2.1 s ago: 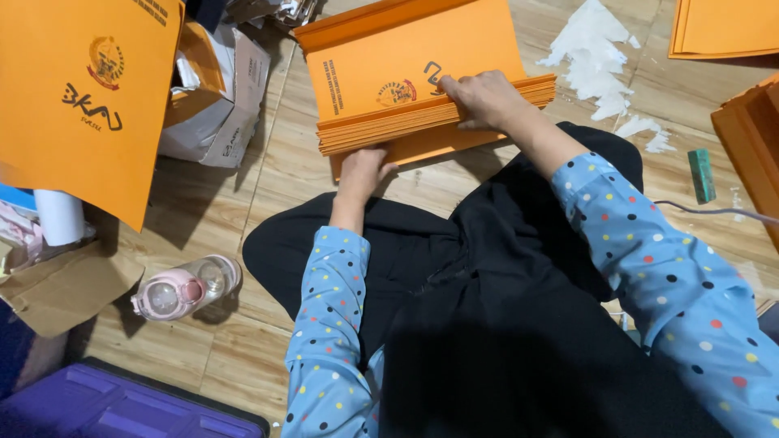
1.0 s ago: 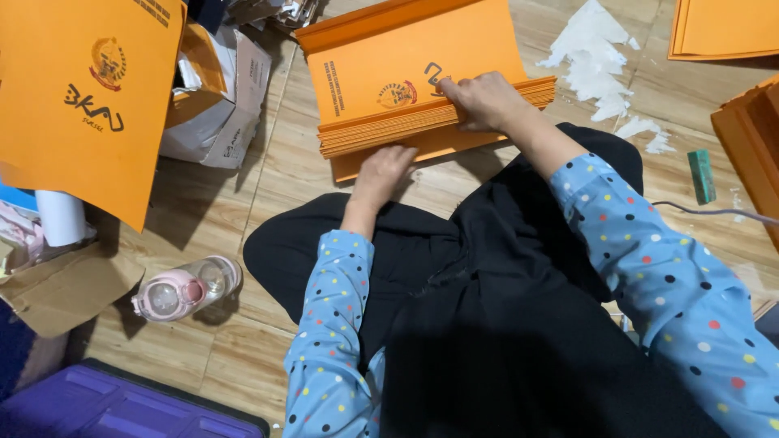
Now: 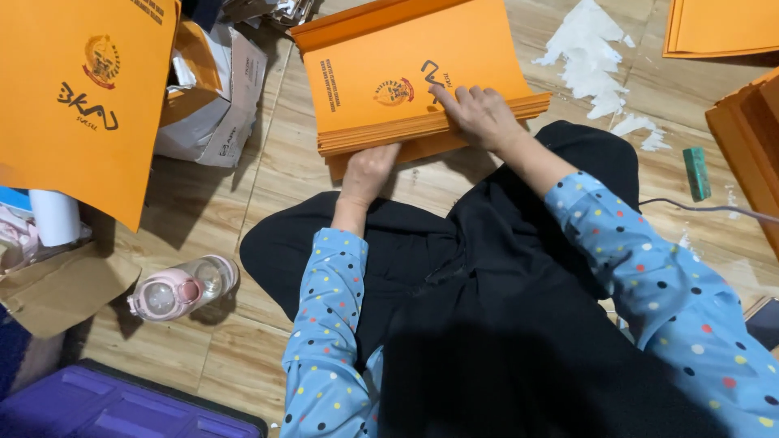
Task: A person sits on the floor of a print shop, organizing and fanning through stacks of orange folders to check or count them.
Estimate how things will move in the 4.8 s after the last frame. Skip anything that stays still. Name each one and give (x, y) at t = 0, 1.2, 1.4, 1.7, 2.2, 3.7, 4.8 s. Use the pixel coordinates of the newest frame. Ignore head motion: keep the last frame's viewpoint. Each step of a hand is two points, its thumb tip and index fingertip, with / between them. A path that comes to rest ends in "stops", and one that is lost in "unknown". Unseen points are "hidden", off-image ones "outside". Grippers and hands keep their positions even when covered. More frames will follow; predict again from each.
left hand: (394, 155)/(398, 155) (415, 164)/(419, 154) (400, 167)/(395, 154) (394, 162)/(388, 158) (401, 155)/(410, 143) (375, 162)/(383, 159) (380, 155)/(381, 157)
right hand: (458, 114)/(434, 87) (448, 105)/(433, 91) (446, 98)/(436, 89) (447, 97)/(436, 89) (454, 100)/(438, 90) (454, 104)/(445, 93) (457, 126)/(439, 94)

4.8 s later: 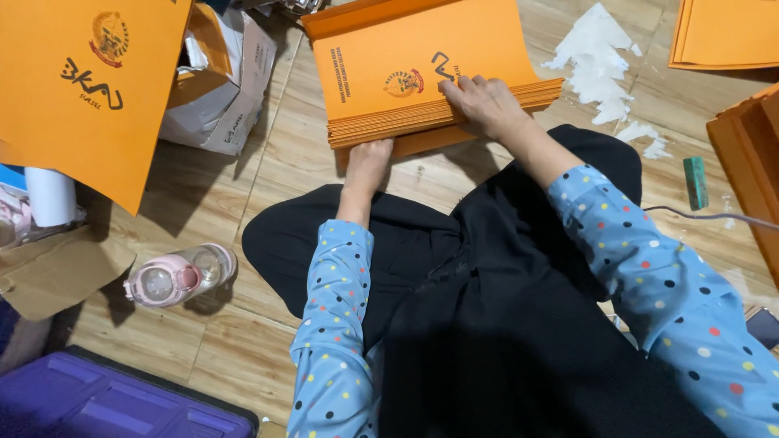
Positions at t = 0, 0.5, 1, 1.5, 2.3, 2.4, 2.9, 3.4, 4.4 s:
left hand: (384, 148)/(386, 151) (423, 165)/(424, 147) (395, 161)/(383, 157) (386, 159)/(385, 157) (392, 146)/(393, 147) (410, 150)/(416, 136) (379, 155)/(385, 154) (382, 144)/(389, 149) (377, 145)/(386, 153)
right hand: (464, 122)/(448, 89) (455, 102)/(441, 84) (462, 100)/(448, 87) (461, 100)/(451, 87) (458, 103)/(440, 84) (458, 96)/(444, 82) (458, 93)/(450, 86) (460, 100)/(438, 85) (451, 125)/(442, 86)

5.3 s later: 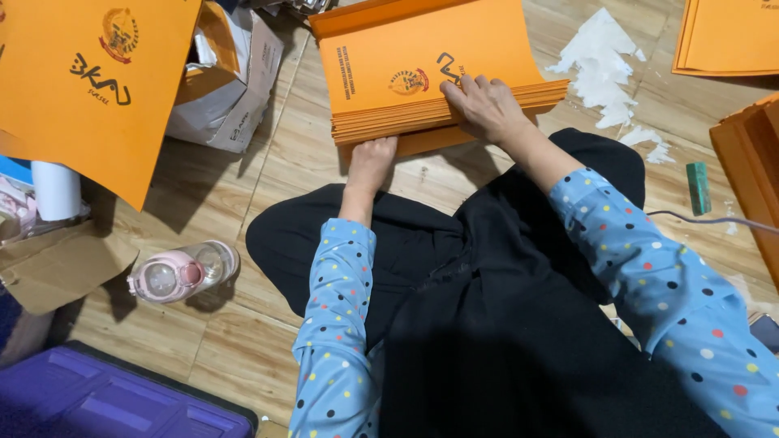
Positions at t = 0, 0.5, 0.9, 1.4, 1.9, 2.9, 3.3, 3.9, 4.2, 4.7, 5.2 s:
left hand: (379, 145)/(388, 148) (417, 153)/(417, 145) (391, 155)/(394, 156) (383, 146)/(391, 152) (401, 157)/(407, 152) (378, 147)/(384, 150) (387, 158)/(390, 157) (380, 146)/(386, 151) (412, 156)/(419, 147) (378, 147)/(384, 148) (391, 145)/(394, 147)
right hand: (461, 100)/(451, 86) (455, 102)/(439, 84) (457, 107)/(437, 87) (445, 132)/(440, 88) (464, 99)/(441, 88) (457, 100)/(440, 84) (446, 96)/(446, 88) (445, 128)/(439, 84) (452, 101)/(436, 88) (452, 95)/(444, 89) (458, 100)/(436, 84)

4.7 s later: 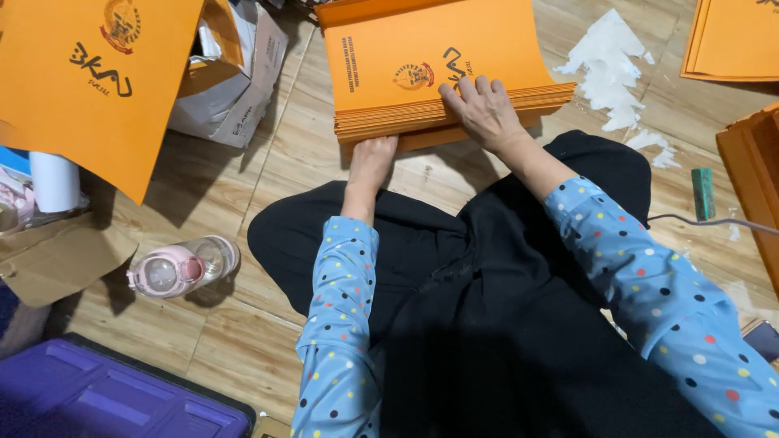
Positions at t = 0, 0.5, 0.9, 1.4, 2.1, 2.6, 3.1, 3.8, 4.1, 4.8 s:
left hand: (381, 145)/(388, 145) (395, 143)/(398, 145) (386, 153)/(391, 155) (382, 144)/(388, 145) (413, 151)/(416, 150) (387, 144)/(389, 149) (397, 141)/(399, 144) (388, 144)/(390, 147) (382, 141)/(389, 146) (386, 150)/(390, 154)
right hand: (458, 94)/(450, 87) (464, 99)/(443, 83) (460, 100)/(441, 84) (464, 94)/(448, 85) (463, 96)/(441, 80) (468, 103)/(446, 82) (467, 96)/(442, 79) (466, 97)/(445, 81) (451, 124)/(445, 82) (458, 97)/(435, 85)

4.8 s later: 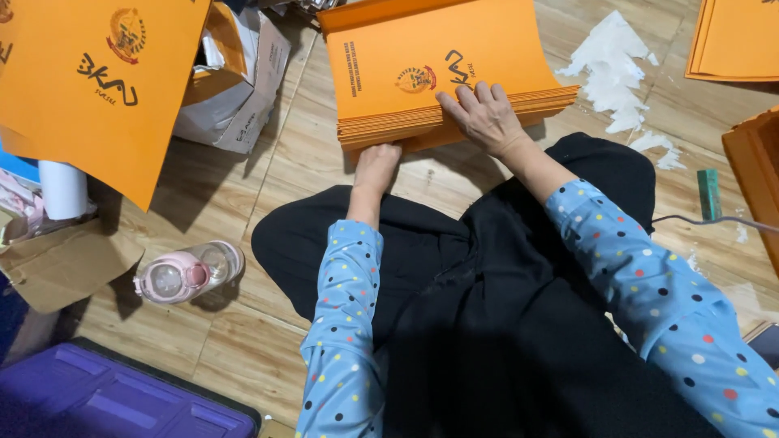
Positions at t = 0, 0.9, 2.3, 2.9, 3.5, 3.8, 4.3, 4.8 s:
stack of orange folders: (437, 67) (438, 66) (436, 67) (440, 64) (440, 61) (450, 47) (454, 39) (476, 51)
left hand: (390, 155)/(394, 159) (406, 156)/(410, 156) (389, 154)/(391, 161) (383, 134)/(389, 146) (413, 136)/(419, 128) (422, 153)/(440, 132) (392, 141)/(397, 140) (391, 153)/(400, 137)
right hand: (462, 103)/(439, 91) (461, 101)/(438, 88) (462, 103)/(435, 89) (471, 102)/(448, 75) (465, 75)/(445, 64) (473, 51)/(453, 36) (471, 42)/(454, 29) (477, 61)/(471, 61)

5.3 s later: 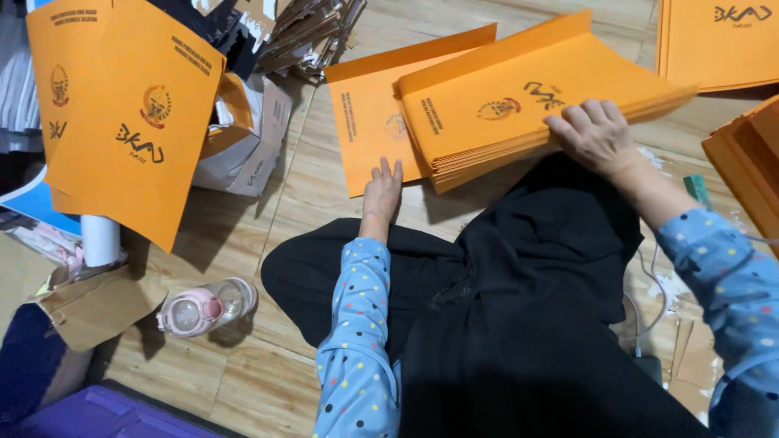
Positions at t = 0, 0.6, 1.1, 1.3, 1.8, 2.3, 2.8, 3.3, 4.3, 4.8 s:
stack of orange folders: (517, 103) (536, 74) (531, 89) (523, 98) (489, 135) (489, 135) (501, 97) (489, 99) (428, 125) (442, 147)
single orange folder sheet: (383, 122) (389, 122) (286, 218) (293, 49) (549, 79) (655, 26) (743, 35) stops
left hand: (391, 175)/(398, 161) (396, 179)/(399, 172) (340, 184)/(334, 181) (385, 117)/(390, 106) (479, 122)/(504, 112) (451, 189)/(456, 151) (415, 144)/(386, 133) (417, 156)/(393, 163) (366, 185)/(357, 190) (349, 178)/(359, 188)
right hand: (553, 125)/(548, 120) (557, 110)/(552, 101) (513, 135)/(517, 140) (489, 154)/(496, 154) (633, 149)/(572, 133) (720, 63)/(714, 73) (672, 63)/(647, 88) (560, 121)/(587, 132) (435, 181)/(423, 165) (433, 194)/(442, 196)

